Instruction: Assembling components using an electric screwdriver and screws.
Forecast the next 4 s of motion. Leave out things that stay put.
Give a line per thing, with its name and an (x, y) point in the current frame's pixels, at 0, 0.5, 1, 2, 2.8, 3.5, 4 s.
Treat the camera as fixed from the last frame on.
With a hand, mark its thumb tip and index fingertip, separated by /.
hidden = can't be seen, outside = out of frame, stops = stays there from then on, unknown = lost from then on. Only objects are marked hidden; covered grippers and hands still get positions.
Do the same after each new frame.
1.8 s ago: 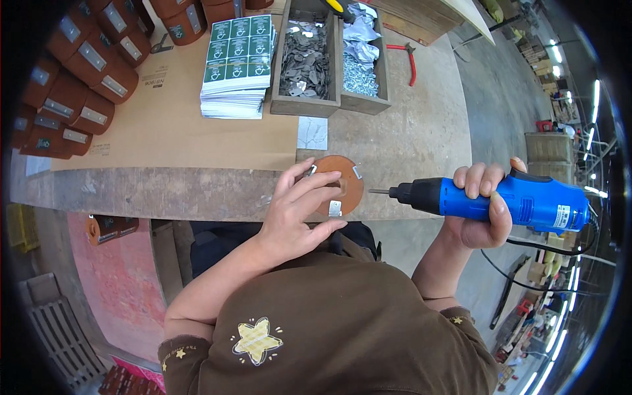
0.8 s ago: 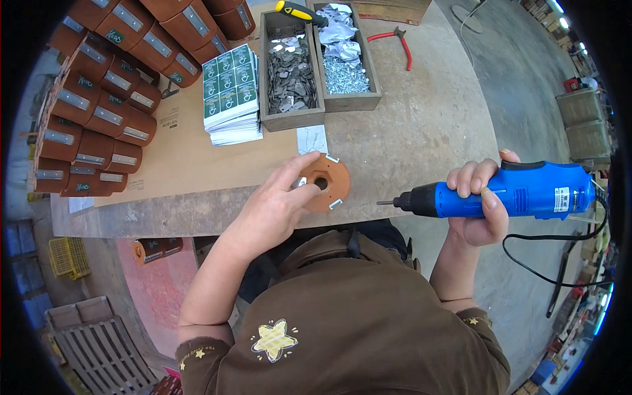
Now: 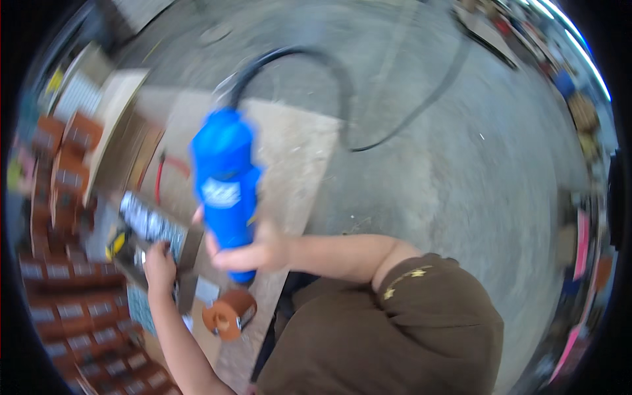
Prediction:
blue electric screwdriver: (227, 193) (233, 174) (231, 205) (225, 223) stops
left hand: (170, 252)/(169, 244) (173, 247)/(169, 241) (174, 271)/(158, 253) (345, 289)/(346, 283) (334, 309)/(333, 302) (301, 389)/(304, 385) (278, 331)/(279, 320)
right hand: (221, 259)/(203, 211) (225, 247)/(208, 201) (228, 220)/(234, 190) (347, 257)/(349, 244) (394, 284)/(396, 280) (287, 353)/(290, 341) (321, 256)/(327, 256)

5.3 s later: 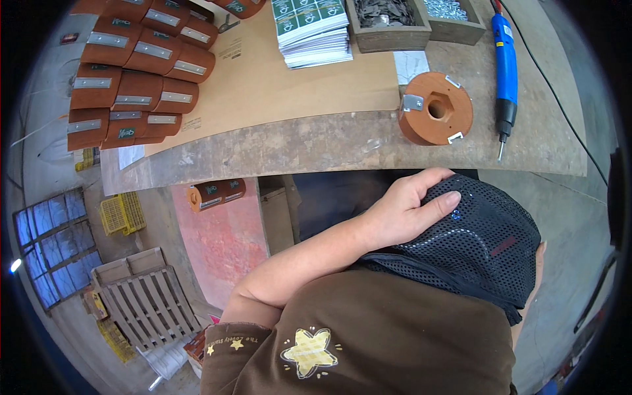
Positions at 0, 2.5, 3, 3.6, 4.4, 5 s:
left hand: (457, 200)/(464, 184) (464, 203)/(469, 185) (464, 200)/(466, 183) (463, 198)/(465, 183) (439, 192)/(431, 176) (468, 275)/(494, 265)
right hand: (539, 241)/(523, 229) (544, 245)/(527, 234) (544, 245)/(527, 233) (541, 244)/(526, 234) (520, 233)/(508, 225) (510, 231)/(493, 231)

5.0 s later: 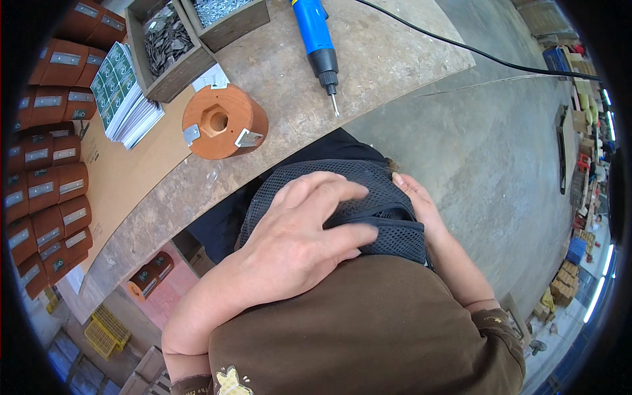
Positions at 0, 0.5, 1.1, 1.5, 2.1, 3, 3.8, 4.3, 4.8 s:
left hand: (347, 254)/(369, 231) (348, 259)/(365, 231) (330, 278)/(342, 270) (333, 280)/(343, 272) (334, 275)/(342, 269) (327, 245)/(334, 216) (271, 253)/(251, 211) (254, 308)/(245, 293) (254, 296)/(246, 282)
right hand: (398, 172)/(382, 182) (401, 180)/(391, 189) (405, 190)/(392, 182) (401, 186)/(389, 180) (392, 247)/(386, 237) (387, 225)/(381, 195) (387, 225)/(383, 183) (421, 240)/(415, 214) (418, 244)/(401, 225)

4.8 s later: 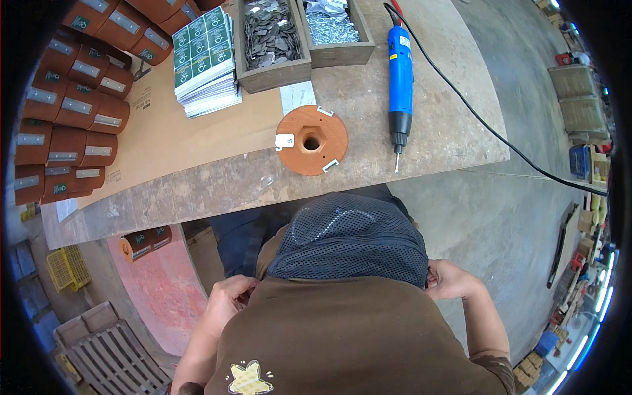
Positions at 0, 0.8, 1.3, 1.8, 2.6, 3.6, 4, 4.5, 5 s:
blue electric screwdriver: (400, 84) (400, 84) (400, 84) (400, 84) (400, 84) (403, 89) (425, 98) (413, 91) (429, 98)
left hand: (263, 301)/(258, 286) (257, 303)/(251, 290) (259, 277)/(256, 272) (265, 271)/(263, 267) (412, 272)/(411, 267) (252, 244)/(256, 236) (269, 197)/(272, 181) (205, 140)/(208, 126) (329, 32)/(329, 26)
right hand: (418, 296)/(408, 277) (427, 297)/(425, 284) (420, 279)/(429, 237) (389, 269)/(379, 201) (429, 325)/(433, 293) (390, 82)/(417, 62) (418, 92)/(413, 89) (411, 89)/(399, 75) (431, 92)/(413, 77)

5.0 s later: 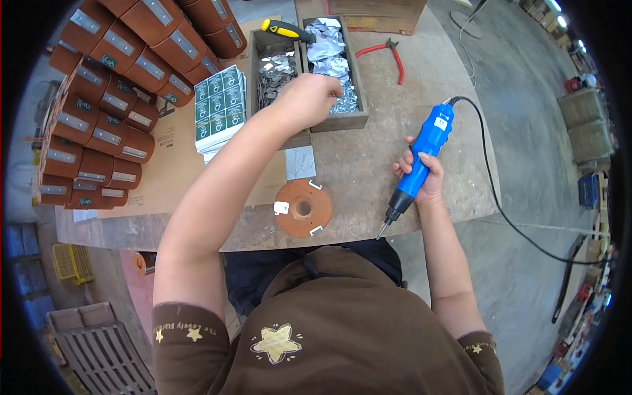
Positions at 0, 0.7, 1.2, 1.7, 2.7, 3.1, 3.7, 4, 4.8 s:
blue electric screwdriver: (423, 160) (425, 159) (422, 159) (421, 162) (471, 271) (472, 278) (441, 336) (443, 311) (478, 263)
left hand: (332, 99)/(333, 92) (340, 98)/(341, 93) (340, 88)/(341, 78) (265, 151)/(258, 126) (323, 261)/(317, 236) (324, 261)/(321, 237) (334, 269)/(333, 247) (333, 265)/(329, 259) (314, 269)/(295, 230)
right hand: (423, 155)/(410, 139) (425, 152)/(413, 138) (422, 152)/(413, 138) (430, 156)/(415, 138) (511, 306)/(532, 197) (502, 321)/(535, 208) (433, 373)/(472, 341) (433, 360)/(480, 274) (509, 297)/(534, 199)

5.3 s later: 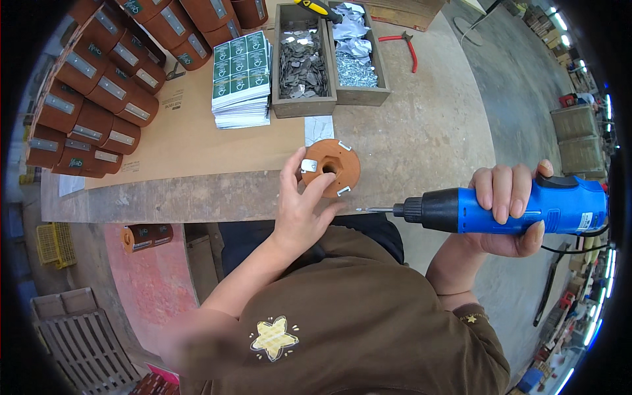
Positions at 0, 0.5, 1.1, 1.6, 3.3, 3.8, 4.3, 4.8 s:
blue electric screwdriver: (511, 208) (513, 206) (524, 213) (523, 213) (511, 208) (500, 206) (481, 221) (482, 232)
orange cylinder with metal brackets: (331, 168) (326, 177) (325, 181) (325, 181) (332, 180) (337, 188) (341, 186) (341, 185)
small silver screw: (361, 209) (369, 208) (386, 204) (388, 208) (370, 209) (353, 206) (334, 212) hidden
small flat metal plate: hidden hidden hidden hidden (322, 202) (338, 209) stops
left hand: (341, 204)/(332, 176) (313, 203)/(318, 183) (302, 82)/(308, 77) (304, 83)/(309, 75) (314, 211)/(325, 190) (337, 219)/(336, 199) stops
right hand: (541, 236)/(551, 154) (539, 231)/(549, 154) (545, 236)/(558, 167) (544, 236)/(554, 167) (536, 232)/(542, 152) (527, 230)/(532, 143) (487, 255)/(511, 142) (456, 274)/(499, 152)

